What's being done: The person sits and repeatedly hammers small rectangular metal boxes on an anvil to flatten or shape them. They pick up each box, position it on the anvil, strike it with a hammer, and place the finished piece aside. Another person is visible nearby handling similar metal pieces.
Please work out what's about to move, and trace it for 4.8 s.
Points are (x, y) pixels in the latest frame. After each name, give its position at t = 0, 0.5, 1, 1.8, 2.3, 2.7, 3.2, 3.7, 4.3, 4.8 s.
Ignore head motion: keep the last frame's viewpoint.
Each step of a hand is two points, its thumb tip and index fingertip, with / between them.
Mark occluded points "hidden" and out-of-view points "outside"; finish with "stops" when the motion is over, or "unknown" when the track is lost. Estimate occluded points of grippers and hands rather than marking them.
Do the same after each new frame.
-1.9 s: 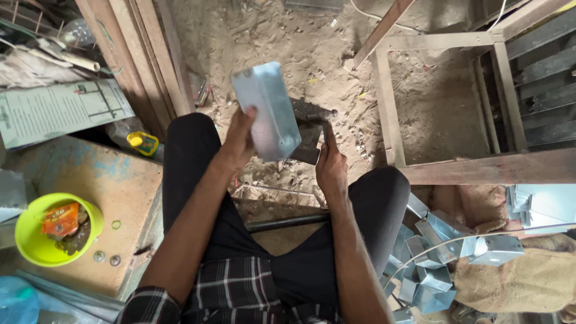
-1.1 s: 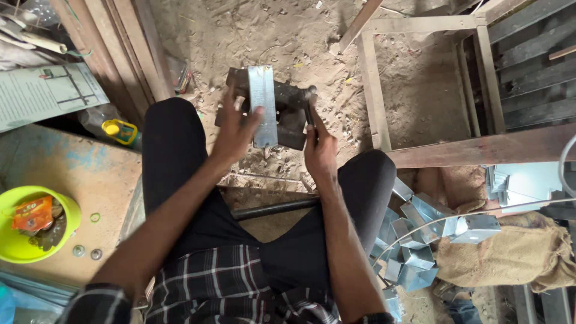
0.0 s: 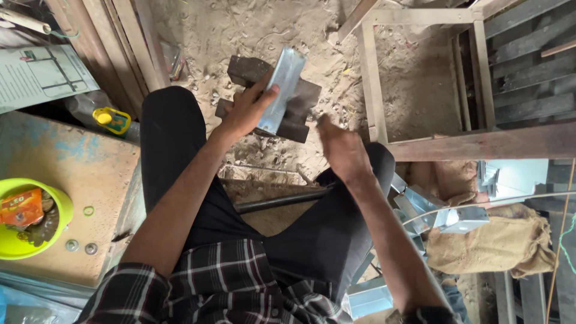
galvanized metal box with small loop: (281, 91) (281, 91) (281, 91) (282, 93) (275, 91) (276, 93) (278, 93) (273, 92) (245, 68) (203, 55)
ball-peen hammer: (322, 122) (337, 97) (383, 101) (344, 88) (357, 118) (322, 107) (285, 102) (304, 108) (304, 117) (304, 115)
left hand: (276, 89)/(272, 71) (276, 89)/(273, 71) (278, 87)/(277, 68) (280, 87)/(278, 66) (280, 110)/(256, 70) (281, 125)/(241, 79) (279, 131)/(246, 89) (278, 126)/(243, 86) (257, 86)/(220, 72) (225, 78)/(211, 63)
right hand: (322, 126)/(323, 126) (340, 112)/(344, 110) (373, 108)/(371, 107) (341, 99)/(349, 96) (350, 126)/(339, 129) (324, 121)/(336, 97) (295, 118)/(280, 91) (305, 123)/(313, 96) (295, 131)/(297, 104) (295, 136)/(297, 106)

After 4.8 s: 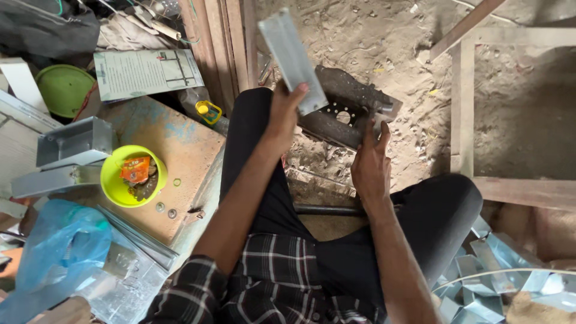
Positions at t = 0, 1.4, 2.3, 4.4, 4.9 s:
galvanized metal box with small loop: (292, 61) (160, 142) stops
ball-peen hammer: (378, 129) (367, 118) (361, 138) stops
left hand: (307, 84)/(297, 70) (183, 115)/(155, 118) (322, 133)/(311, 105) unknown
right hand: (364, 148)/(372, 119) (359, 131)/(365, 112) (342, 130)/(391, 123) (387, 243)/(378, 236) outside

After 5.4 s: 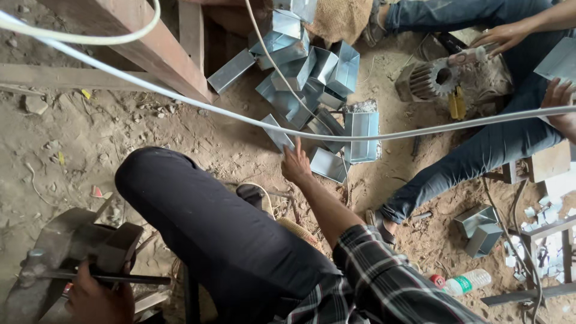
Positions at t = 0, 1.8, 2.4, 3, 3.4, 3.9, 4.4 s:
ball-peen hammer: (85, 276) (85, 276) (85, 276) (85, 276) (85, 276) (85, 276) (66, 243)
galvanized metal box with small loop: (295, 9) (273, 64) (260, 105) (137, 193) (47, 301) (16, 304) (21, 295)
left hand: (128, 270)/(90, 267) (133, 257)/(94, 250) (140, 275)/(72, 264) (107, 289)/(4, 323) (113, 292)/(18, 323) (84, 285)/outside (92, 272)/(34, 317)
right hand: (280, 161)/(280, 142) (298, 66)/(287, 57) (298, 105)/(282, 97) (184, 170)/(164, 165) (29, 262)/(32, 267) (154, 254)/(171, 228) (114, 227)/(122, 215)

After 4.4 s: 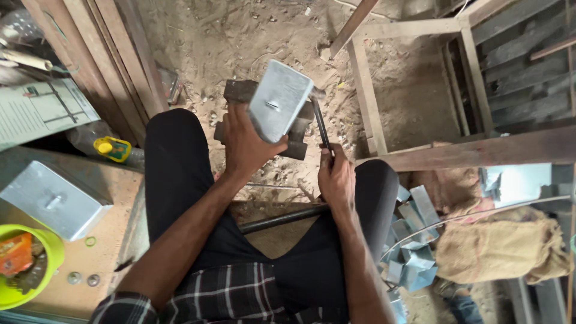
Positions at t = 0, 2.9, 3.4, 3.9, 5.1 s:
ball-peen hammer: (321, 126) (301, 114) (309, 116) (315, 119) (325, 118)
right hand: (325, 151)/(324, 150) (308, 145)/(310, 134) (314, 147)/(315, 138) (319, 144)/(320, 136) (329, 145)/(326, 145)

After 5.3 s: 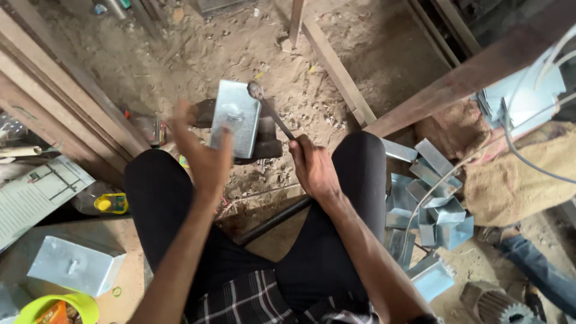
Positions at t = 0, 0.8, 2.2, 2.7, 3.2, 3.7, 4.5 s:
ball-peen hammer: (277, 120) (273, 135) (252, 128) (263, 133) (303, 102) (299, 98) (266, 85)
left hand: (224, 121)/(177, 93) (259, 144)/(212, 123) (258, 143)/(210, 125) (256, 138)/(205, 123) (248, 137)/(226, 118) (251, 124)/(223, 117) (251, 124)/(225, 120)
right hand: (292, 142)/(297, 148) (294, 158)/(300, 158) (275, 144)/(283, 145) (289, 149)/(295, 149) (315, 129)/(316, 130) (317, 128)/(317, 127) (286, 115)/(294, 106)

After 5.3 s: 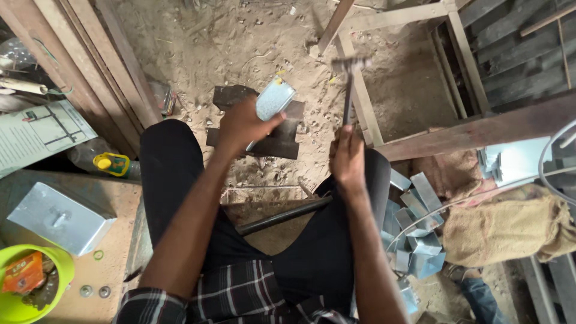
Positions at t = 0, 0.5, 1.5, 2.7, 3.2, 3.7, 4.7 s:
ball-peen hammer: (348, 101) (352, 121) (324, 115) (349, 107) (322, 116) (329, 129) (315, 115)
galvanized metal box with small loop: (268, 108) (247, 104) (267, 110) (266, 110) (266, 111) (266, 110) (257, 119)
left hand: (285, 117)/(267, 109) (242, 102)/(247, 102) (291, 113)/(262, 80) (275, 115)/(261, 99) (273, 119)/(259, 97) (278, 118)/(259, 97) (254, 106)/(245, 110)
right hand: (348, 129)/(348, 127) (351, 144)/(338, 157) (330, 142)/(328, 144) (348, 142)/(346, 142) (330, 148)/(328, 152) (331, 155)/(329, 158) (319, 147)/(324, 138)

